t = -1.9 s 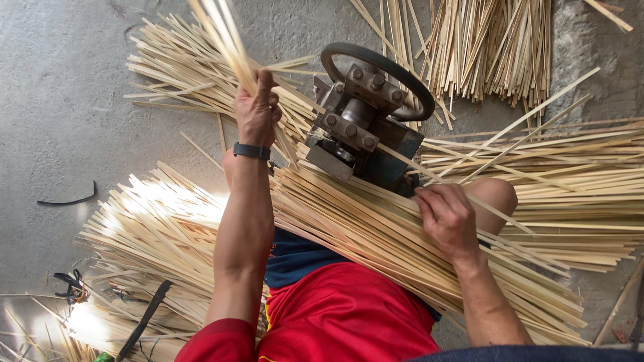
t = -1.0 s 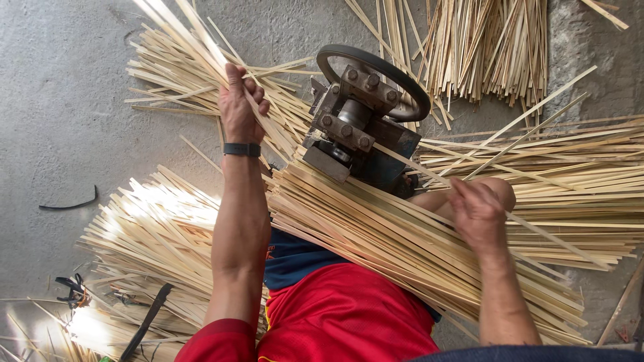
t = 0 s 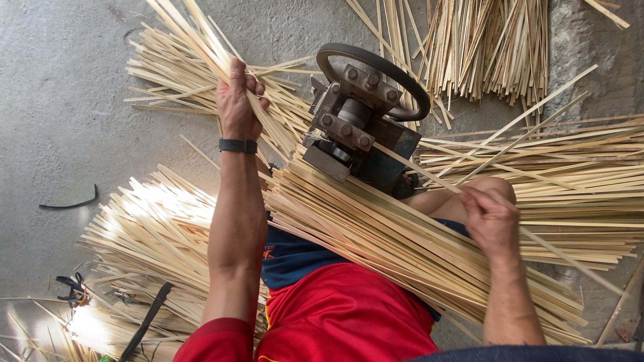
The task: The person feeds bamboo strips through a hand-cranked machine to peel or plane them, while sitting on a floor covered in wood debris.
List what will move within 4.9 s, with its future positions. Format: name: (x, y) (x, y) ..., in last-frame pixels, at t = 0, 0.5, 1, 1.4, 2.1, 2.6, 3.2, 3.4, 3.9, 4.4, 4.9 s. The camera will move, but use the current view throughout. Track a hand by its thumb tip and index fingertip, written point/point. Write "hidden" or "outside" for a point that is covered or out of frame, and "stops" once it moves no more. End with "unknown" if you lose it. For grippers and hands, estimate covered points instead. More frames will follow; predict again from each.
small bunch of pale bamboo strips: (216, 60) (255, 66) (236, 62) (215, 65) (257, 66) (209, 62) (249, 66) (243, 65) (213, 64) (257, 67) (233, 63)
single bamboo strip: (493, 213) (283, 89) hidden hidden hidden hidden hidden hidden hidden hidden hidden
single bamboo strip: hidden hidden (459, 220) (511, 209) (297, 98) hidden hidden hidden hidden hidden hidden
single bamboo strip: hidden hidden hidden hidden hidden (502, 211) (276, 86) hidden hidden hidden hidden
single bamboo strip: hidden hidden hidden hidden hidden hidden hidden (491, 231) (505, 221) (371, 147) hidden
left hand: (232, 61)/(243, 70) (275, 68)/(280, 71) (251, 63)/(258, 73) (232, 65)/(240, 72) (279, 71)/(282, 71) (228, 62)/(238, 69) (272, 71)/(273, 70) (262, 68)/(265, 70) (232, 69)/(237, 74) (277, 74)/(279, 77) (250, 66)/(255, 72)
right hand: (460, 196)/(465, 191) (413, 210)/(415, 208) (442, 223)/(437, 220) (501, 213)/(508, 206) (430, 211)/(430, 208) (460, 194)/(463, 188) (426, 215)/(428, 210) (459, 224)/(460, 220) (500, 218)/(502, 217) (428, 204)/(431, 199) (480, 224)/(481, 221)

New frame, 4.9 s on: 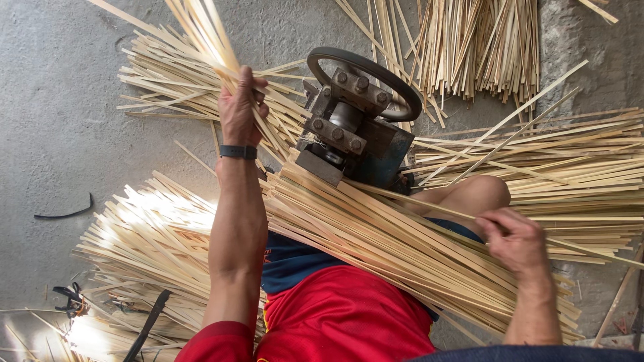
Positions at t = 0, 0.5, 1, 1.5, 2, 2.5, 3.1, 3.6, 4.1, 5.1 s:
small bunch of pale bamboo strips: (227, 68) (221, 72) (245, 70) (201, 70) (243, 73) (231, 70) (236, 73) (232, 70) (200, 71) (211, 57)
single bamboo strip: (493, 223) (498, 214) (275, 95) hidden hidden hidden hidden hidden hidden hidden
single bamboo strip: hidden hidden hidden (506, 217) (378, 153) hidden hidden hidden hidden hidden
single bamboo strip: hidden hidden hidden hidden hidden (492, 230) (410, 163) hidden hidden hidden
single bamboo strip: hidden hidden hidden hidden hidden hidden hidden (468, 237) (509, 221) hidden
left hand: (244, 70)/(249, 76) (242, 78)/(244, 76) (265, 76)/(265, 74) (221, 71)/(226, 78) (265, 82)/(264, 76) (246, 72)/(251, 77) (262, 79)/(255, 73) (252, 72)/(251, 68) (225, 74)/(225, 74) (231, 63)/(235, 71)
right hand: (478, 222)/(478, 219) (478, 205)/(478, 202) (423, 205)/(420, 204) (501, 217)/(502, 213) (426, 204)/(426, 198) (474, 229)/(474, 221) (432, 202)/(436, 195) (426, 221)/(430, 219) (507, 224)/(511, 222) (431, 207)/(436, 196)

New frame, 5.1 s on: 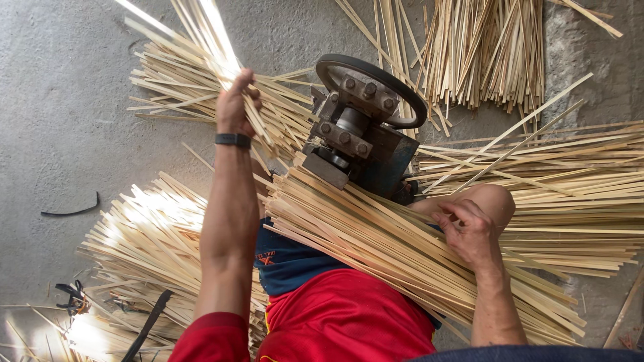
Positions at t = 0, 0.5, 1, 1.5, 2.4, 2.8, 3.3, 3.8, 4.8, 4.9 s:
small bunch of pale bamboo strips: (225, 62) (151, 98) (153, 182) (143, 282) hidden hidden hidden hidden hidden hidden
large bundle of bamboo strips: (413, 253) (413, 253) (413, 253) (413, 253) (413, 253) (413, 253) (413, 253) (413, 253) (421, 273) (424, 272)
thin greenish bamboo strip: hidden (173, 105) (235, 166) (291, 220) (194, 225) (156, 232) hidden hidden hidden hidden
left hand: (244, 68)/(248, 76) (184, 105)/(180, 98) (198, 214)/(182, 199) (186, 295)/(147, 301) (84, 269)/(61, 270) (172, 243)/(148, 222) (197, 163)/(176, 141) outside (355, 256)/(361, 247) (350, 254)/(357, 246)
right hand: (434, 215)/(439, 205) (309, 206)/(307, 184) (239, 207)/(236, 202) (288, 221)/(286, 215) (363, 233)/(364, 227) (364, 249)/(366, 248) (419, 230)/(424, 227) (431, 230)/(431, 221) (411, 283)/(423, 219) (406, 262)/(422, 215)

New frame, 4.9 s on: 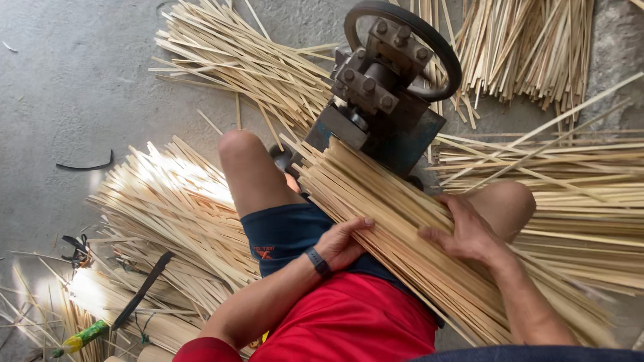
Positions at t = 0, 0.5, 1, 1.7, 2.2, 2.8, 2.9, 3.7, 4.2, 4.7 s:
large bundle of bamboo strips: (438, 246) (455, 245) stops
small bunch of pale bamboo strips: hidden hidden hidden (314, 27) (301, 46) (292, 27) (278, 24) (303, 39) (288, 25) (263, 23)
single bamboo strip: hidden hidden hidden (525, 222) (536, 214) (299, 35) hidden hidden hidden hidden
left hand: (366, 221)/(373, 216) (313, 187)/(313, 189) (324, 37)/(326, 36) (317, 27)/(329, 15) (314, 33)/(320, 32) (292, 27)/(310, 27) (279, 27)/(297, 25) (315, 32)/(325, 39) (289, 24)/(303, 27) (267, 25)/(287, 24)
right hand: (422, 234)/(442, 193) (456, 222)/(458, 211) (471, 192)/(486, 177) (494, 211)/(494, 206) (481, 185)/(486, 175) (452, 223)/(453, 219) (485, 224)/(481, 222) (492, 182)/(482, 175) (436, 201)/(439, 187) outside/(643, 177)

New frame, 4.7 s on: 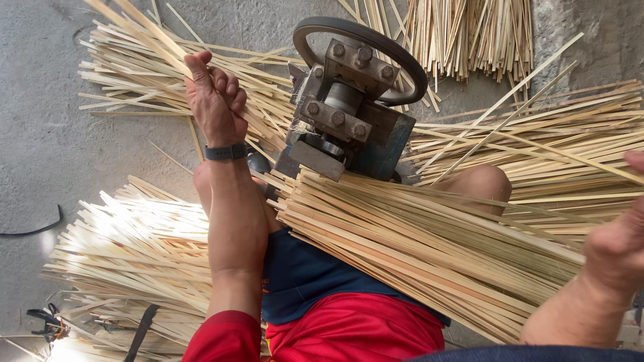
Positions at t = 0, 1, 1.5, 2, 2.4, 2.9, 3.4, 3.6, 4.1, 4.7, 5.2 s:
small bunch of pale bamboo strips: (181, 62) (223, 66) (208, 61) (203, 67) (214, 61) (183, 63) (211, 60) (208, 60) (197, 58) (189, 60) (214, 64)
single bamboo strip: hidden hidden hidden hidden (470, 199) (501, 193) (273, 87) hidden hidden hidden hidden
single bamboo strip: hidden hidden hidden hidden hidden hidden hidden hidden (473, 219) (506, 196) (370, 135)
left hand: (186, 64)/(208, 57) (233, 61)/(247, 61) (211, 62)/(230, 59) (214, 61)/(225, 56) (219, 57)/(238, 57) (188, 62)/(211, 60) (218, 56)/(235, 56) (216, 56)/(233, 56) (201, 59)/(220, 57) (196, 61)/(215, 52) (228, 57)/(240, 60)
right hand: (594, 162)/(584, 151) (407, 180)/(405, 173) (475, 183)/(473, 181) (417, 181)/(413, 171) (439, 197)/(438, 194) (449, 173)/(448, 170) (421, 206)/(424, 200) (436, 208)/(439, 204) (434, 231)/(433, 219) (476, 167)/(491, 196) (416, 204)/(423, 188)

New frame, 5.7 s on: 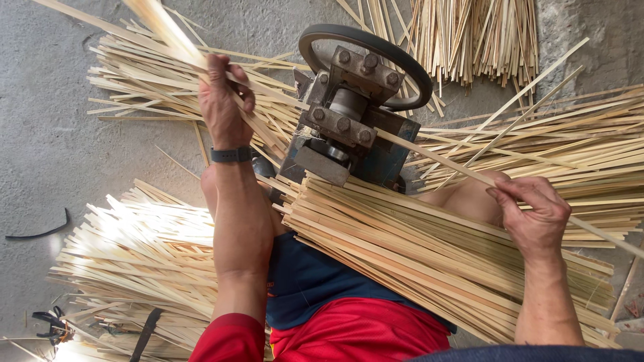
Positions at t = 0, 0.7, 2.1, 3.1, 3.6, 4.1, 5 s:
small bunch of pale bamboo strips: (198, 62) (220, 71) (217, 65) (212, 69) (214, 60) (192, 61) (210, 63)
single bamboo strip: (513, 192) (295, 106) hidden hidden hidden hidden hidden
single bamboo strip: hidden hidden hidden (475, 239) (481, 226) (482, 217) hidden
left hand: (207, 64)/(226, 65) (229, 63)/(244, 69) (231, 61)/(241, 64) (225, 67)/(234, 65) (229, 60)/(240, 65) (204, 60)/(220, 66) (223, 61)/(229, 54)
right hand: (490, 192)/(497, 186) (426, 214)/(429, 204) (448, 213)/(450, 206) (479, 195)/(482, 189) (449, 217)/(451, 212) (472, 193)/(481, 185) (502, 193)/(503, 197)

